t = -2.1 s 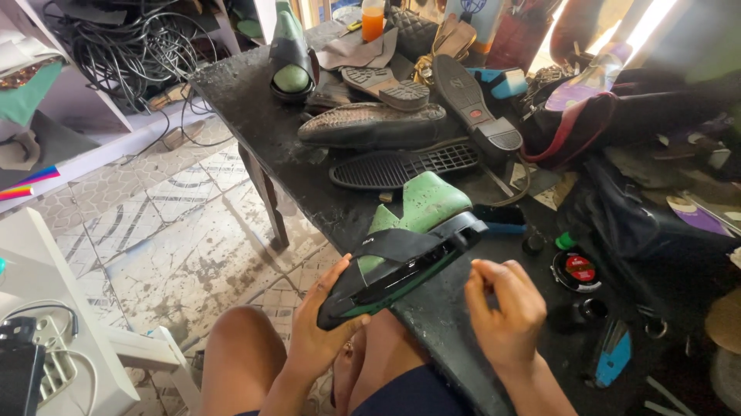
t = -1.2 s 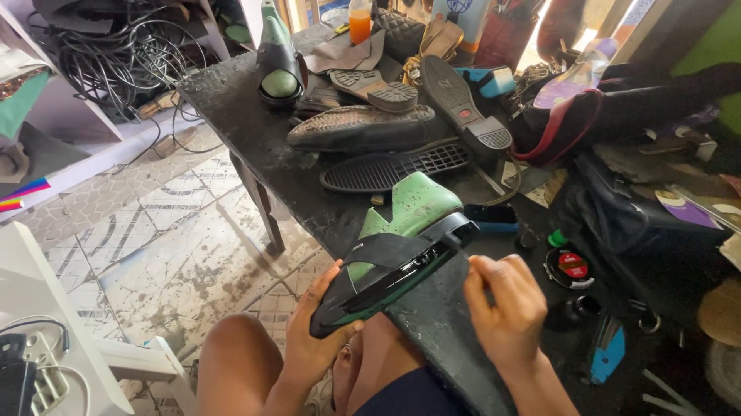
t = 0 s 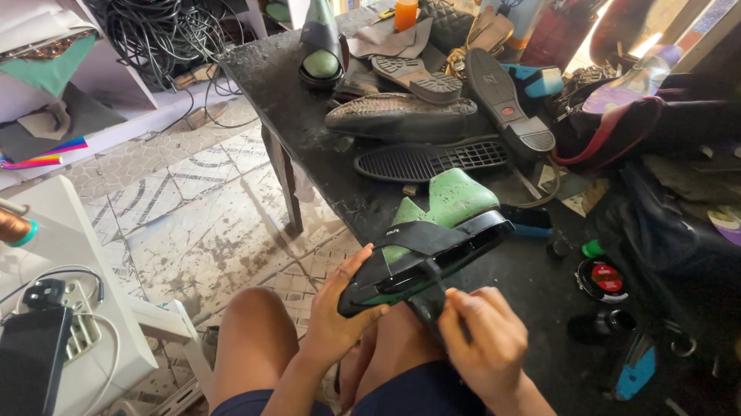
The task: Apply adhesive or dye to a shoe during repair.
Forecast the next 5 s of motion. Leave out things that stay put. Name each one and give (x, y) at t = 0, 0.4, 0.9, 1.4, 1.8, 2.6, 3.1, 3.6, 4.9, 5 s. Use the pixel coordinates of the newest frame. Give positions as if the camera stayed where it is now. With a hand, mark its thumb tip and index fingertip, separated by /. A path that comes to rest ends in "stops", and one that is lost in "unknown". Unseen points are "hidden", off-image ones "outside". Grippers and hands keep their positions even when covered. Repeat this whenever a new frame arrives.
thin black-tipped dye dauber: (438, 277) (432, 282) (420, 287) (451, 271) (462, 266) (437, 285) (398, 306) (407, 299) (391, 311) (418, 291)
left hand: (389, 310)/(367, 250) (397, 309)/(374, 246) (398, 309)/(376, 246) (398, 311)/(374, 249) (393, 316)/(373, 246) (405, 318)/(378, 254) (404, 317)/(358, 255) (401, 319)/(354, 256) (400, 316)/(347, 255) (400, 316)/(347, 255)
right hand: (451, 294)/(455, 291) (447, 297)/(450, 292) (438, 306)/(442, 298) (463, 291)/(465, 283) (473, 286)/(477, 280) (451, 306)/(454, 297) (411, 326)/(415, 320) (414, 320)/(417, 316) (405, 331)/(407, 326) (431, 312)/(434, 307)

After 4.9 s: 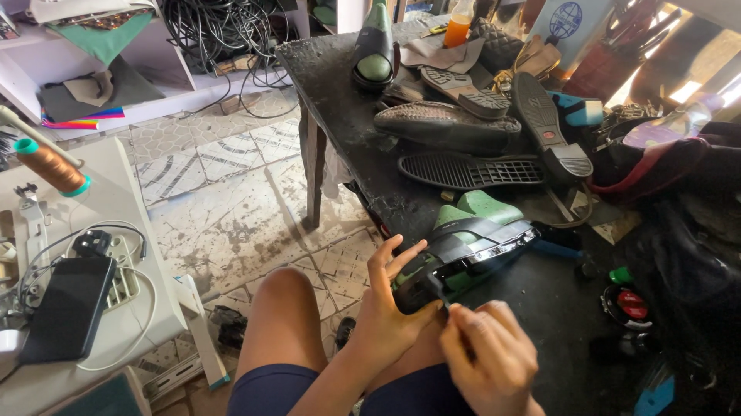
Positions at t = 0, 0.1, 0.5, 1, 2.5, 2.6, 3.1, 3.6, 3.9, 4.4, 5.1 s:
black sandal on green shoe last: (463, 245) (463, 246) (466, 245) (468, 246) (462, 244) (457, 245) (451, 248) (417, 237) (391, 233) (387, 227) (379, 213)
thin black-tipped dye dauber: (440, 292) (467, 278) (477, 276) (517, 258) (560, 242) (559, 244) (565, 240) (582, 238) (568, 236) (549, 242) (477, 260)
left hand: (439, 303)/(397, 239) (440, 303)/(397, 239) (439, 303)/(397, 239) (436, 303)/(395, 238) (428, 290)/(394, 246) (432, 292)/(402, 251) (442, 295)/(425, 265) (391, 264)/(383, 242) (350, 249)/(365, 229) (329, 227)/(356, 203) (299, 241)/(341, 198)
right hand: (451, 313)/(456, 307) (477, 299)/(482, 293) (486, 296)/(492, 288) (528, 276)/(530, 272) (572, 257)/(569, 259) (570, 260)/(566, 261) (576, 257)/(574, 255) (589, 260)/(586, 257) (579, 259)/(576, 256) (553, 266)/(548, 263) (477, 291)/(478, 285)

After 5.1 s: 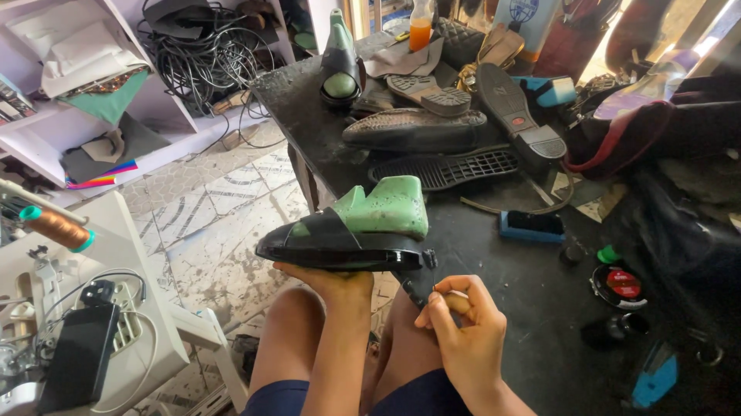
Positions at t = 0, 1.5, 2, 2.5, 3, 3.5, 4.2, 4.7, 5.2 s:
black sandal on green shoe last: (347, 231) (342, 236) (340, 239) (338, 242) (336, 242) (337, 241) (339, 240) (341, 244) (344, 252)
thin black-tipped dye dauber: (432, 266) (421, 281) (417, 284) (434, 279) (419, 287) (416, 286) (391, 280) (375, 283) (366, 295)
left hand: (272, 269)/(310, 222) (265, 271)/(312, 221) (263, 274)/(309, 220) (262, 274)/(303, 220) (261, 277)/(302, 221) (261, 276)/(302, 224) (286, 290)/(317, 254) (304, 377)/(328, 348) outside/(330, 405)
right hand: (434, 296)/(435, 290) (426, 307)/(425, 303) (422, 308)/(424, 305) (441, 310)/(445, 303) (421, 309)/(426, 312) (416, 308)/(422, 312) (392, 303)/(396, 306) (374, 306)/(378, 311) (366, 319)/(370, 323)

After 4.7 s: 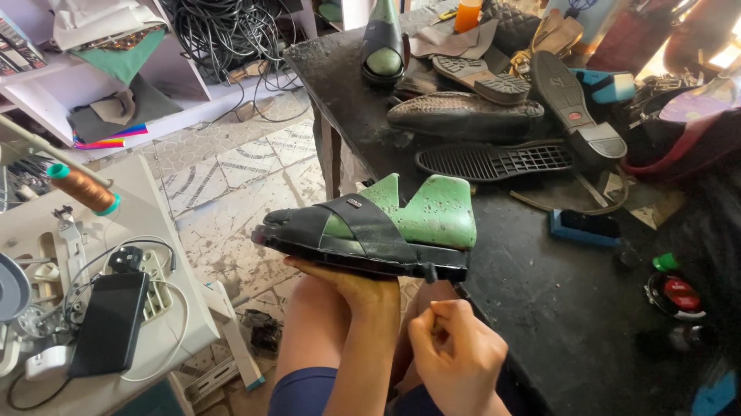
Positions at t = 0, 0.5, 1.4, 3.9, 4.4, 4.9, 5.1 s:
black sandal on green shoe last: (368, 231) (368, 239) (380, 248) hidden hidden (401, 246) (385, 251)
thin black-tipped dye dauber: (431, 281) (423, 293) (385, 304) (259, 264) (289, 281) (284, 277) (279, 275)
left hand: (323, 366)/(348, 338) outside/(346, 395) (397, 329)/(402, 324) unknown
right hand: (428, 306)/(434, 311) (422, 319)/(428, 325) (384, 332)/(391, 337) (257, 302)/(269, 313) (287, 310)/(295, 324) (283, 309)/(289, 321) (277, 309)/(288, 320)

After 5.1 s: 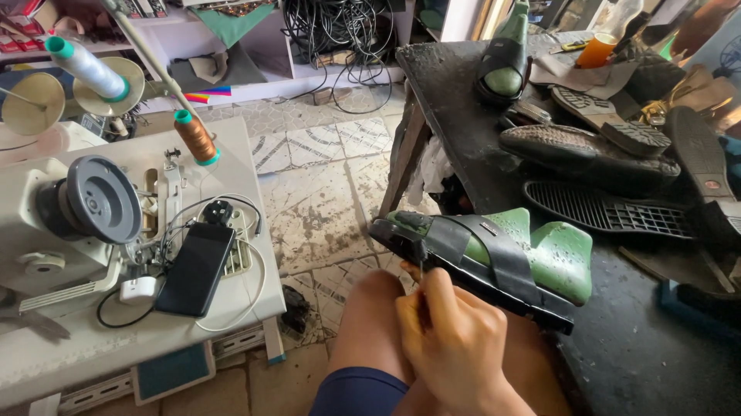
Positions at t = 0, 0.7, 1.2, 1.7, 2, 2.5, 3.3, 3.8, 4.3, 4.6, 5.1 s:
black sandal on green shoe last: (484, 262) (488, 279) (506, 283) (506, 281) (504, 278) (508, 279) (507, 280) (505, 282) stops
thin black-tipped dye dauber: (420, 257) (591, 364) (684, 346) (687, 355) (630, 368) (616, 368) (609, 380) (610, 375) (610, 366) (606, 373) (601, 377)
left hand: (399, 356)/(426, 317) (406, 279)/(445, 248) (420, 275)/(468, 243) (435, 282)/(479, 251) (435, 281)/(475, 250) (437, 281)/(477, 256) (435, 286)/(474, 255) (434, 287)/(475, 256) (424, 290)/(466, 255) (425, 289)/(476, 254) (432, 290)/(468, 256)
right hand: (411, 287)/(424, 300) (643, 349)/(656, 344) (682, 380)/(677, 373) (687, 386)/(680, 382) (635, 399)/(630, 397) (617, 395)/(613, 396) (607, 395)/(602, 398) (609, 400)/(604, 400) (622, 396)/(610, 392) (611, 401)/(605, 405) (603, 402)/(598, 408)

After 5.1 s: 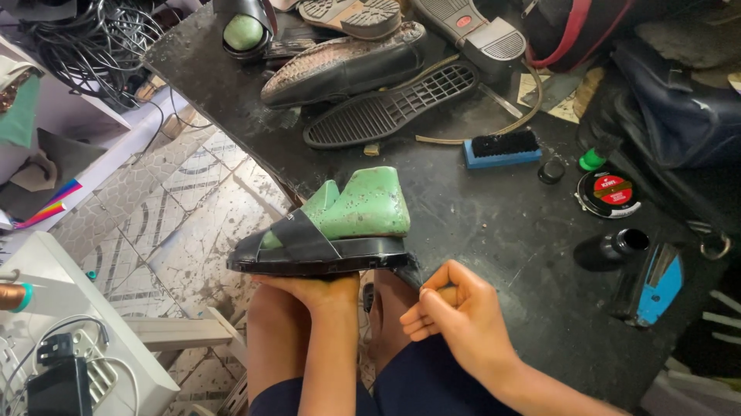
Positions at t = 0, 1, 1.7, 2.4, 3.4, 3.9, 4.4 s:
black sandal on green shoe last: (326, 228) (331, 224) (334, 225) (332, 224) (346, 211) (342, 209) (339, 212)
left hand: (250, 286)/(293, 222) (255, 279)/(307, 226) (255, 269)/(308, 219) (249, 278)/(308, 219) (259, 220)/(302, 182) (262, 228)/(304, 187) (261, 231)/(297, 187)
right hand: (424, 290)/(425, 297) (414, 292)/(417, 296) (415, 296)/(419, 303) (408, 307)/(416, 309) (517, 224)/(512, 222) (718, 221)/(720, 216) (632, 252)/(623, 233)

